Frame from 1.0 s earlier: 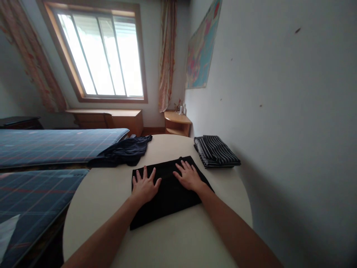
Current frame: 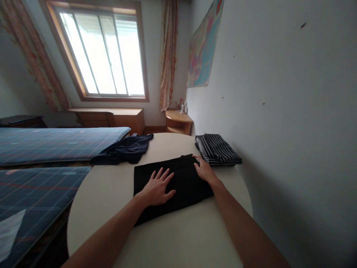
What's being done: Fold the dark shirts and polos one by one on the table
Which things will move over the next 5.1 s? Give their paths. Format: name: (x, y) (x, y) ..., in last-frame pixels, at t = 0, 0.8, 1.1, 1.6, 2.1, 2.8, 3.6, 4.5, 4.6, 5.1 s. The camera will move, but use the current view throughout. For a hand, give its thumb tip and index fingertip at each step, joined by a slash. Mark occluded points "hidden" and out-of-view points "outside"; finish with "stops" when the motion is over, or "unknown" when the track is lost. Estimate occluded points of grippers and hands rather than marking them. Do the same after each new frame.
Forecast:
black shirt: (173, 186) (175, 185) (176, 186) (177, 185) (167, 185) (153, 189) (155, 189) (173, 193) stops
left hand: (175, 191)/(174, 173) (180, 183)/(175, 167) (184, 190)/(176, 171) (176, 183)/(173, 168) (147, 162)/(148, 165) (145, 157)/(142, 164) (148, 164)/(145, 159) (169, 177)/(163, 165) stops
right hand: (195, 164)/(192, 157) (196, 164)/(192, 161) (197, 165)/(192, 162) (196, 161)/(193, 157) (175, 154)/(172, 149) (136, 178)/(137, 171) (139, 191)/(143, 178) (171, 174)/(170, 164) (173, 170)/(172, 163) (187, 171)/(194, 180)

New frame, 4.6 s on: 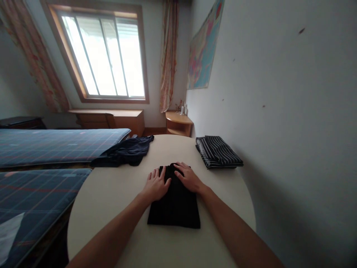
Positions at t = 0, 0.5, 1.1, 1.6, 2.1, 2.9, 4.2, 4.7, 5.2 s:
black shirt: (175, 195) (176, 194) (178, 192) (181, 189) (186, 185) (192, 157) (214, 148) (218, 148) (218, 148)
left hand: (170, 179)/(164, 167) (169, 177)/(163, 166) (168, 174)/(164, 165) (168, 174)/(164, 165) (173, 177)/(171, 166) (169, 177)/(168, 169) unknown
right hand: (175, 172)/(174, 165) (188, 173)/(195, 182) (187, 172)/(192, 177) (187, 175)/(184, 170) (191, 172)/(188, 165) (193, 147)/(188, 140) (212, 143)/(216, 142) (191, 155)/(191, 151) (181, 171)/(179, 164)

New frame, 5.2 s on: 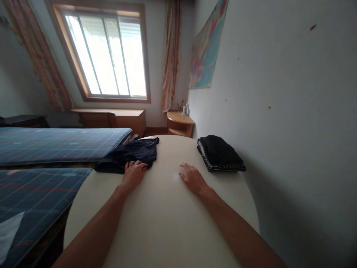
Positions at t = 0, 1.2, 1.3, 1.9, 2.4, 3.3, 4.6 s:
navy polo shirt: (131, 155) (167, 169) (167, 170) (165, 180) (169, 187) (180, 201) (174, 205)
left hand: (145, 168)/(148, 167) (151, 174)/(157, 170) (146, 168)/(151, 166) (147, 168)/(146, 161) (155, 168)/(159, 156) (165, 175)/(163, 160) (147, 175)/(151, 162)
right hand: (181, 174)/(179, 166) (184, 173)/(182, 172) (183, 173)/(181, 171) (176, 192)/(179, 193) (184, 174)/(185, 161) (192, 163)/(190, 163) (186, 164)/(186, 156)

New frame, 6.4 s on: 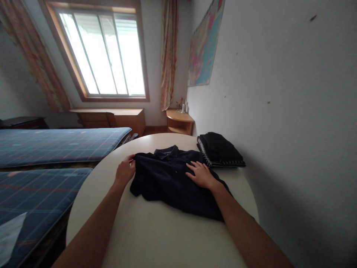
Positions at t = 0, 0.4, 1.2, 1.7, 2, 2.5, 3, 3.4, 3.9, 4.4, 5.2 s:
navy polo shirt: (174, 183) (174, 184) (182, 185) (181, 185) (181, 185) (182, 184) (181, 184) (177, 183) (170, 176) (167, 171) (160, 170)
left hand: (135, 161)/(136, 154) (144, 165)/(129, 154) (164, 175)/(169, 159) (167, 173)/(167, 162) (162, 174)/(167, 161) (161, 167)/(157, 157) (158, 169)/(158, 169) (135, 159)/(134, 157) (120, 159)/(113, 154) (148, 168)/(142, 163) (171, 183)/(175, 166)

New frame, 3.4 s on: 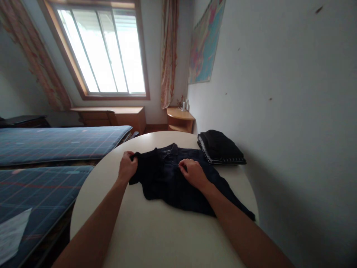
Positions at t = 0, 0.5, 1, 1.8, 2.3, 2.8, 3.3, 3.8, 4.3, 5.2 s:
navy polo shirt: (177, 180) (171, 173) (168, 168) (161, 167) (161, 168) (163, 169) (160, 167) (162, 163) (161, 162) (160, 160)
left hand: (136, 157)/(135, 154) (121, 157)/(115, 152) (149, 166)/(143, 161) (172, 181)/(175, 164) (170, 180)/(174, 170) (170, 182)/(174, 166) (169, 178)/(170, 165) (144, 167)/(140, 166) (128, 165)/(132, 159) (129, 160)/(126, 156)
right hand: (181, 166)/(180, 166) (181, 185)/(181, 171) (181, 182)/(180, 167) (185, 170)/(177, 165) (187, 162)/(187, 159) (201, 150)/(202, 148) (178, 173)/(177, 164) (186, 168)/(191, 160) (195, 161)/(193, 155) (187, 185)/(180, 164)

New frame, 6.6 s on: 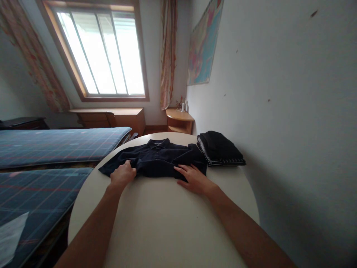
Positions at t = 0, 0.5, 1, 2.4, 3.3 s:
navy polo shirt: (159, 159) (156, 152) (156, 148) (158, 157) (158, 156)
left hand: (134, 169)/(130, 163) (138, 161)/(128, 152) (132, 157)/(132, 152) (139, 166)/(129, 155) (140, 159)/(139, 152)
right hand: (178, 182)/(173, 169) (166, 169)/(170, 157) (174, 162)/(173, 157) (192, 159)/(184, 161) (191, 160)/(187, 161)

